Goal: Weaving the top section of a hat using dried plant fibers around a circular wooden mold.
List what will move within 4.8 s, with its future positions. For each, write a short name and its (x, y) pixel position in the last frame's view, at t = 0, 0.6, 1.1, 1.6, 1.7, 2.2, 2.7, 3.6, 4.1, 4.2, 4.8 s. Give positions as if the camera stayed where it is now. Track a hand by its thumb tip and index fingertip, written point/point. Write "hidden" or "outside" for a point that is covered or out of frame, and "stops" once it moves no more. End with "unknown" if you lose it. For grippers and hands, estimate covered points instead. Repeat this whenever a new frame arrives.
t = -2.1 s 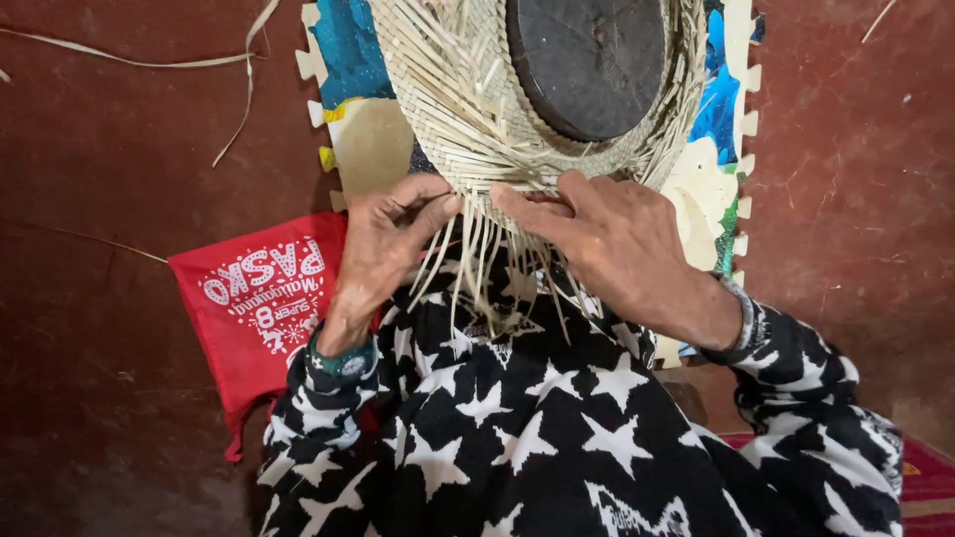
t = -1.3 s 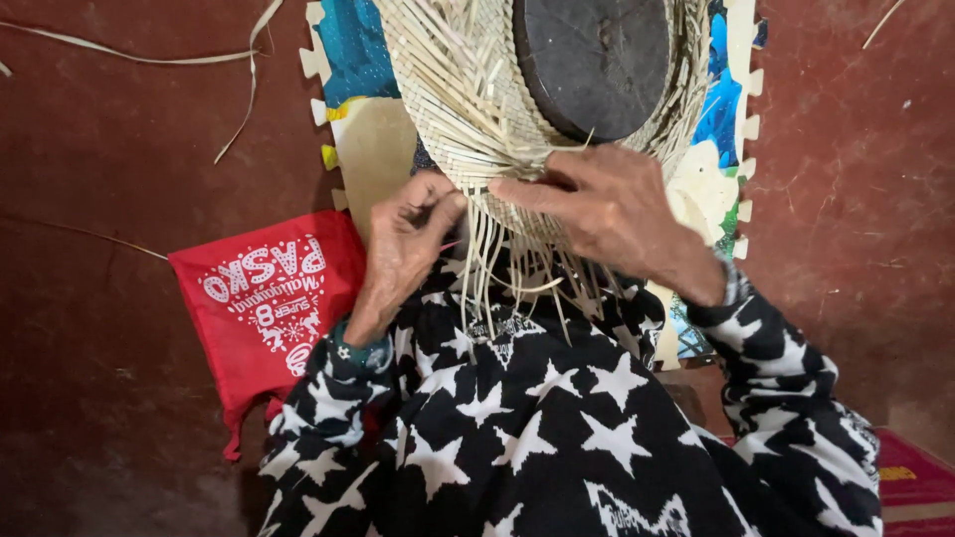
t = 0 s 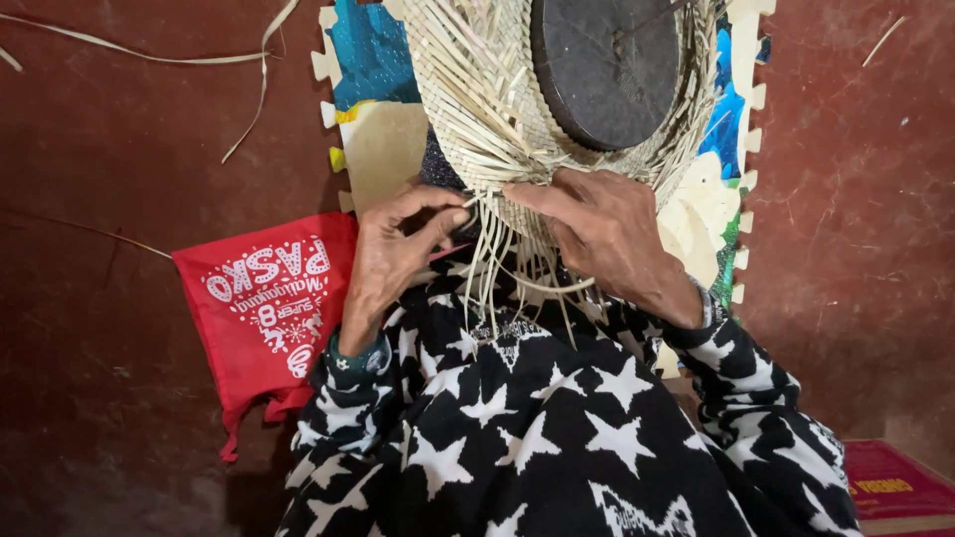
left hand: (462, 217)/(462, 201) (464, 206)/(464, 197) (466, 202)/(463, 188) (478, 200)/(459, 163) (467, 204)/(451, 164) (490, 216)/(492, 219) (479, 203)/(470, 206) (482, 220)/(478, 210) (476, 211)/(479, 199) (481, 207)/(482, 198) (482, 202)/(484, 209)
right hand: (549, 199)/(508, 186) (546, 203)/(506, 190) (549, 199)/(505, 188) (554, 203)/(498, 187) (561, 208)/(499, 189) (557, 211)/(489, 190) (655, 208)/(598, 187) (584, 210)/(544, 202) (557, 211)/(525, 198) (554, 210)/(527, 199) (563, 210)/(522, 198)

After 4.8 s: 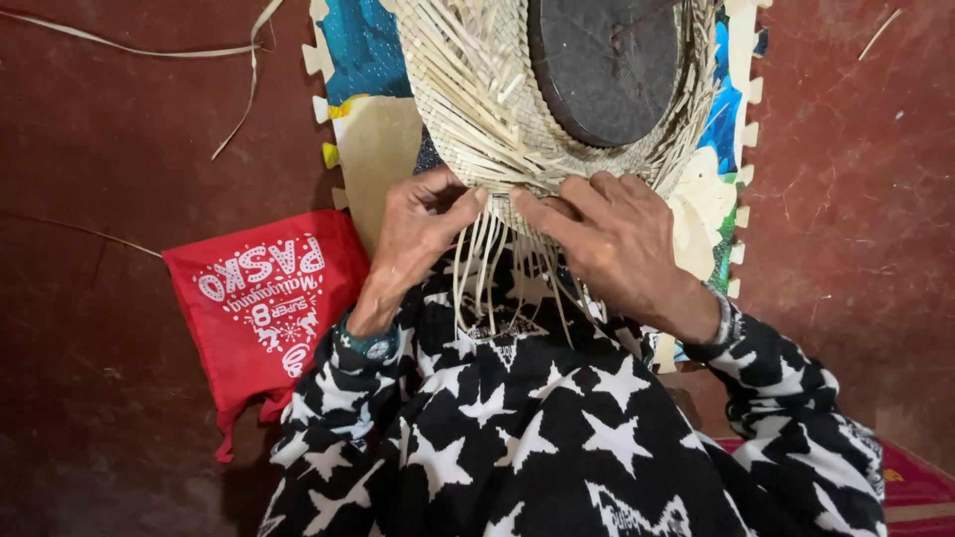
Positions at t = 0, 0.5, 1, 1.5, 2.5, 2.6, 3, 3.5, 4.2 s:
left hand: (480, 195)/(482, 202) (483, 192)/(484, 202) (488, 193)/(484, 205) (481, 200)/(484, 212) (483, 204)/(478, 213) (484, 202)/(478, 212) (490, 205)/(487, 199) (469, 218)/(463, 197) (435, 253)/(438, 250)
right hand: (563, 203)/(521, 191) (571, 209)/(518, 192) (567, 207)/(520, 199) (552, 201)/(515, 193) (565, 191)/(519, 188) (562, 192)/(518, 190) (544, 191)/(506, 191) (521, 196)/(514, 199) (521, 197)/(521, 200)

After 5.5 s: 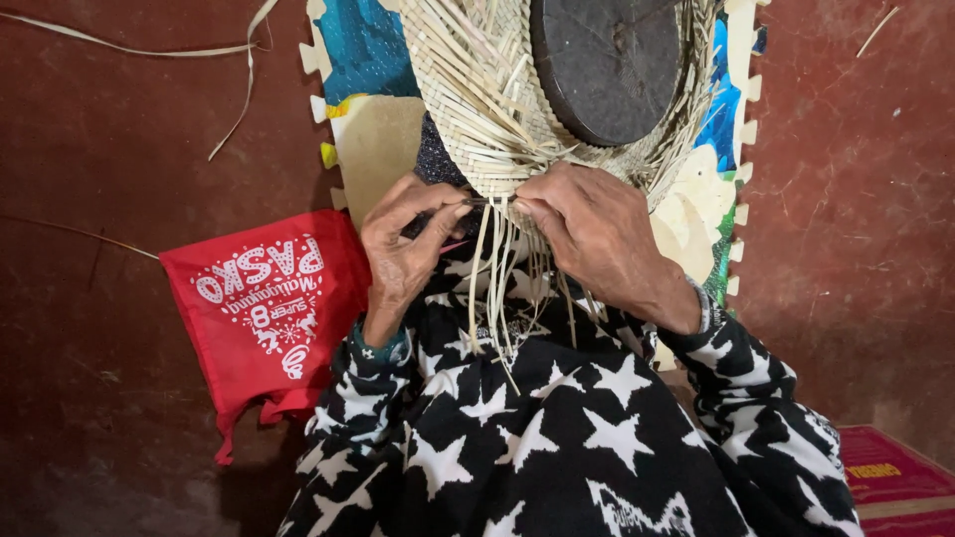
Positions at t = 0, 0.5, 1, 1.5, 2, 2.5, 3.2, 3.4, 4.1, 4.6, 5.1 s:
woven straw hat on round wooden mold: (537, 118) (545, 119) (550, 138) (558, 136) (551, 131) (542, 121) (525, 118) stops
left hand: (465, 207)/(462, 196) (490, 211)/(476, 193) (511, 232)/(500, 198) (514, 224)/(498, 233) (489, 204)/(485, 207) (479, 179)/(468, 186) (457, 184)/(456, 222) (461, 187)/(459, 229) (475, 200)/(469, 218) (488, 192)/(486, 199) (477, 202)/(471, 217)
right hand: (524, 196)/(521, 200) (534, 203)/(530, 198) (563, 223)/(540, 219) (594, 221)/(529, 206) (673, 229)/(609, 210) (864, 214)/(812, 270) (554, 203)/(499, 199) (557, 203)/(505, 194) (545, 204)/(498, 190) (548, 205)/(507, 197) (548, 202)/(514, 204)

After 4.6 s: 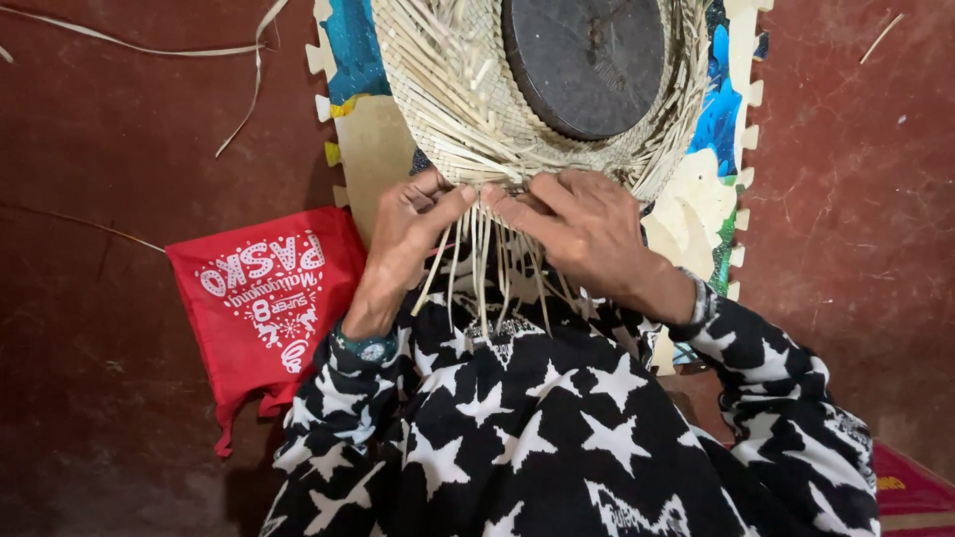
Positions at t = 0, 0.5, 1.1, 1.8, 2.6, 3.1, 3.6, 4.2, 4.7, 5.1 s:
left hand: (478, 182)/(477, 190) (468, 193)/(462, 209) (465, 203)/(471, 205) (480, 195)/(478, 211) (459, 197)/(453, 187) (442, 262)/(442, 259) (465, 200)/(465, 192) stops
right hand: (538, 197)/(498, 188) (537, 193)/(504, 196) (539, 191)/(492, 182) (543, 174)/(510, 183) (525, 188)/(526, 195) (526, 189)/(521, 198) (528, 186)/(520, 196) (522, 183)/(508, 193) stops

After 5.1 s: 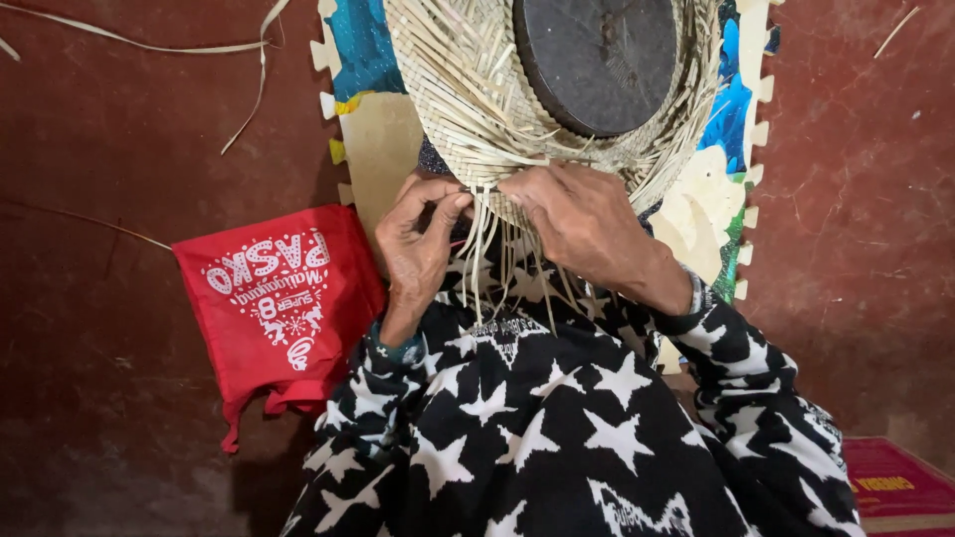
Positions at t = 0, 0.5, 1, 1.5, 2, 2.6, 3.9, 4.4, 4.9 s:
left hand: (467, 196)/(465, 191) (475, 199)/(454, 179) (504, 198)/(486, 202) (478, 185)/(464, 211) (480, 180)/(451, 214) (477, 183)/(462, 217) (493, 192)/(495, 200) (484, 202)/(489, 205) (486, 199)/(485, 210)
right hand: (528, 187)/(511, 193) (530, 189)/(500, 179) (552, 194)/(493, 177) (677, 208)/(617, 194) (670, 231)/(660, 238) (561, 196)/(513, 192) (563, 196)/(517, 189) (560, 194)/(518, 192) (554, 179)/(519, 185)

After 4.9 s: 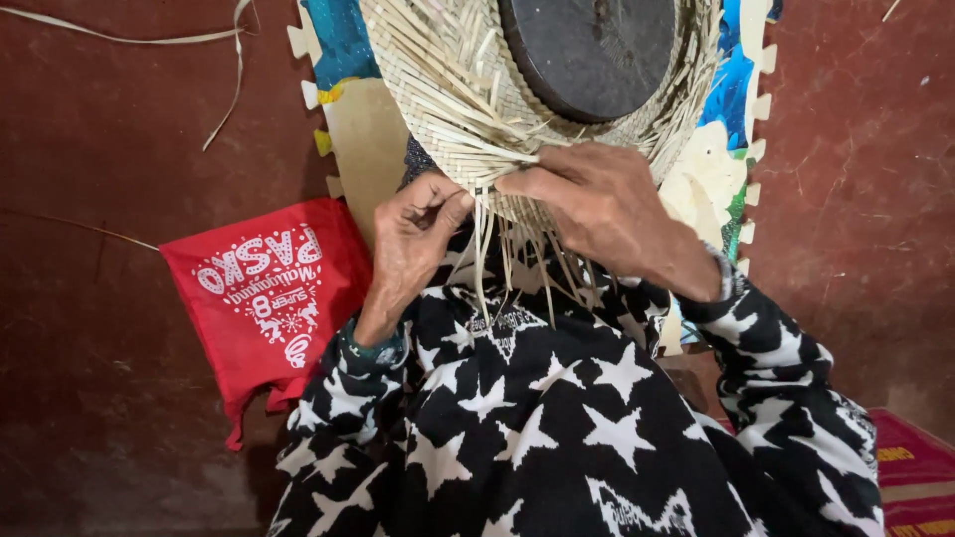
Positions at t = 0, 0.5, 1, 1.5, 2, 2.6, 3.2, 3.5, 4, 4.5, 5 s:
left hand: (471, 193)/(471, 205) (450, 199)/(435, 172) (450, 238)/(455, 228) (470, 202)/(468, 198) (458, 201)/(462, 194) (466, 200)/(461, 188) (481, 197)/(465, 183) (489, 205)/(485, 212) (480, 191)/(473, 197) (480, 203)/(480, 196) (472, 199)/(471, 217)
right hand: (542, 169)/(505, 177) (523, 183)/(506, 186) (525, 184)/(511, 189) (517, 186)/(507, 190) (518, 185)/(507, 189) (525, 183)/(504, 176) (555, 195)/(500, 180) (564, 199)/(505, 188) (715, 191)/(647, 179) (583, 202)/(541, 212) (562, 196)/(518, 189)

